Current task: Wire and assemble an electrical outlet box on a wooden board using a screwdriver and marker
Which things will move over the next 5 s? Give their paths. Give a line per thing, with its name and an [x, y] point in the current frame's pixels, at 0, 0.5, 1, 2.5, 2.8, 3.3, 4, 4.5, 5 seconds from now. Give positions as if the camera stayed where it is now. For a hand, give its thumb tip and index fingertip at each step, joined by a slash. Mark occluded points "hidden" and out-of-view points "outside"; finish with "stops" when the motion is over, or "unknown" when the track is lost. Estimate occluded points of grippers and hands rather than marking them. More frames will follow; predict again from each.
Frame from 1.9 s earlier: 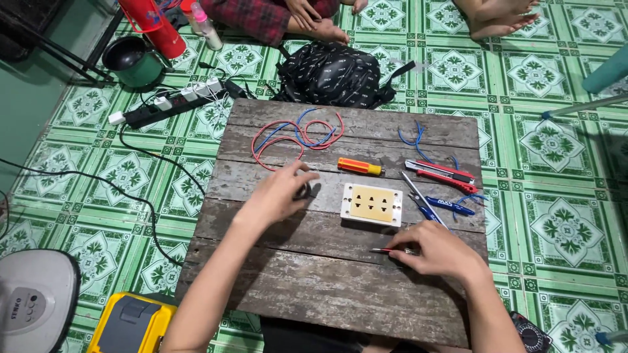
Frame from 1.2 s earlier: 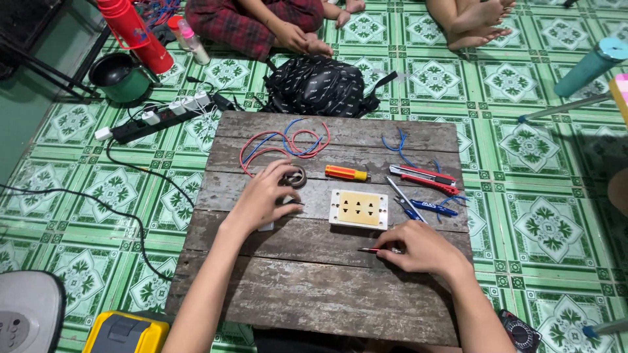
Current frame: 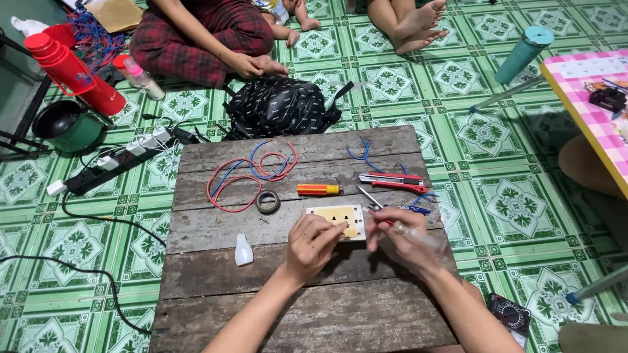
clear and red tester screwdriver: [404, 230] [376, 216] [379, 220] [396, 211] [388, 204] [377, 201] [376, 201] [376, 201] [381, 199]
white and yellow outlet box: [335, 222] [335, 222] [335, 222] [335, 222] [335, 222] [335, 222] [343, 224] [343, 224] [347, 228]
left hand: [339, 230]/[347, 223] [340, 227]/[341, 224] [339, 226]/[342, 223] [345, 219]/[354, 215] [361, 218]/[364, 199] [359, 219]/[365, 192] [354, 222]/[361, 204] [358, 223]/[364, 204] [363, 243]/[364, 205]
right hand: [379, 229]/[373, 220] [363, 224]/[367, 215] [358, 225]/[365, 220] [365, 217]/[370, 212] [367, 211]/[370, 203] [361, 211]/[363, 201] [357, 210]/[362, 210] [358, 213]/[363, 212] [364, 216]/[370, 213]

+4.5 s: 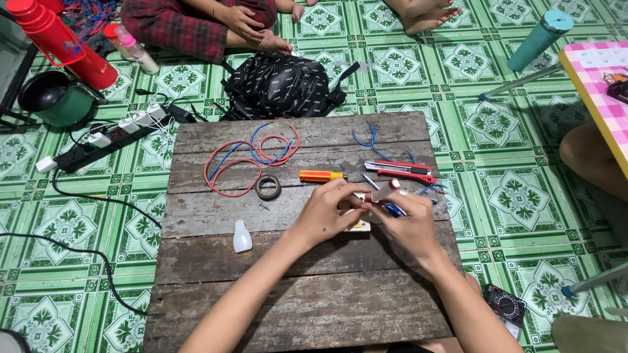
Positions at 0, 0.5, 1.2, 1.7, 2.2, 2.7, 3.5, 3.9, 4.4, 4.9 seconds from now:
left hand: [363, 213]/[371, 194] [368, 234]/[371, 194] [370, 226]/[374, 196] [360, 216]/[369, 198] [365, 209]/[372, 192] [360, 210]/[368, 194] [361, 212]/[367, 196] [363, 212]/[368, 197] [362, 211]/[367, 198] [364, 212]/[360, 202]
right hand: [365, 202]/[371, 202] [370, 206]/[377, 204] [370, 207]/[373, 204] [364, 203]/[373, 204] [369, 200]/[371, 195] [366, 197]/[378, 178] [371, 193]/[379, 177] [373, 195]/[386, 183] [376, 202]/[387, 190] [369, 195]/[374, 185]

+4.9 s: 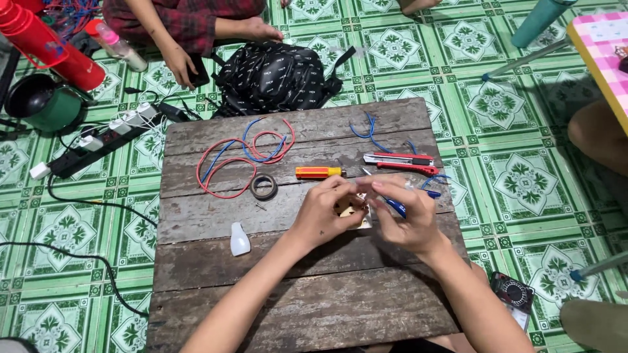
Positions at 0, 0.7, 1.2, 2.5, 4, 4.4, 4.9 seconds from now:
left hand: [362, 211]/[357, 200] [360, 212]/[363, 193] [362, 209]/[366, 192] [363, 211]/[368, 194] [359, 213]/[363, 196] [360, 212]/[365, 196] [366, 222]/[368, 192]
right hand: [365, 195]/[369, 185] [367, 195]/[372, 185] [368, 198]/[379, 185] [371, 197]/[385, 188] [359, 199]/[374, 186] [373, 201]/[379, 186] [375, 200]/[379, 188]

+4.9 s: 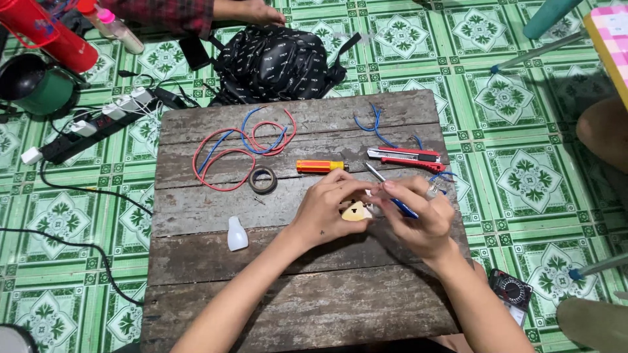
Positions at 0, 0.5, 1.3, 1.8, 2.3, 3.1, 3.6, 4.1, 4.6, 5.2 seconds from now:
left hand: [369, 219]/[372, 188] [366, 208]/[369, 192] [367, 206]/[373, 190] [365, 207]/[369, 193] [367, 208]/[373, 192] [366, 207]/[372, 193] [368, 208]/[372, 193] [365, 212]/[368, 194] stops
right hand: [381, 198]/[386, 186] [372, 199]/[377, 186] [379, 201]/[384, 189] [375, 197]/[379, 183] [376, 198]/[380, 182] [376, 200]/[379, 192] [374, 203]/[379, 195] [374, 199]/[379, 186] [371, 201]/[376, 190] [369, 200]/[371, 191]

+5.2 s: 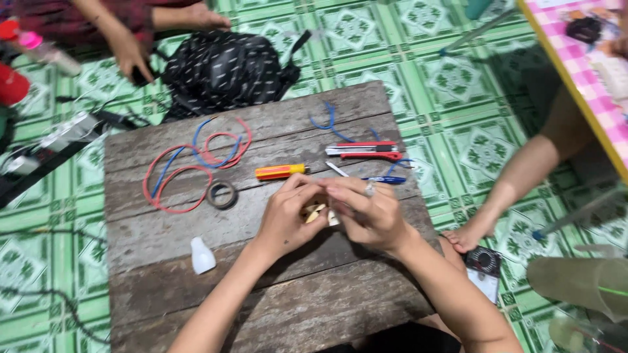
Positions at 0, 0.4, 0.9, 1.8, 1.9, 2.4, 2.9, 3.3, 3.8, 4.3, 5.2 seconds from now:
clear and red tester screwdriver: [353, 194] [363, 196] [361, 193] [364, 186] [362, 187] [360, 191] [368, 190] [368, 189] [363, 190] stops
right hand: [323, 200]/[322, 191] [335, 201]/[331, 192] [337, 199]/[334, 186] [338, 192]/[339, 182] [337, 188]/[335, 176] [334, 199]/[333, 186] [331, 206]/[337, 185] [332, 206]/[337, 188] [336, 197]/[336, 188] [333, 195]/[335, 186] [332, 197]/[332, 181]

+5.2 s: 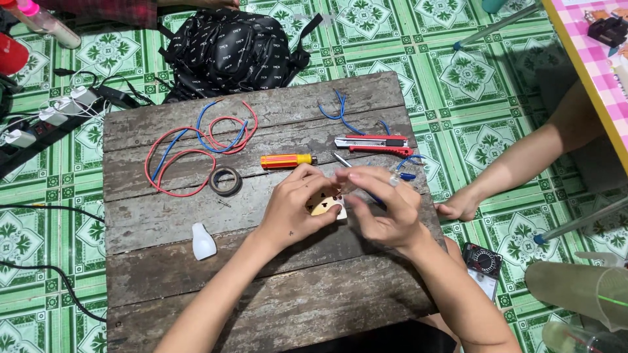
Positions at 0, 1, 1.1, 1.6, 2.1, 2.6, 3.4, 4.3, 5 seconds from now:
right hand: [343, 194]/[346, 178] [346, 196]/[344, 190] [340, 199]/[343, 187] [349, 187]/[342, 176] [343, 191]/[340, 184] [344, 195]/[344, 186] [346, 193]/[351, 181] [345, 187]/[356, 168] [346, 190]/[346, 181]

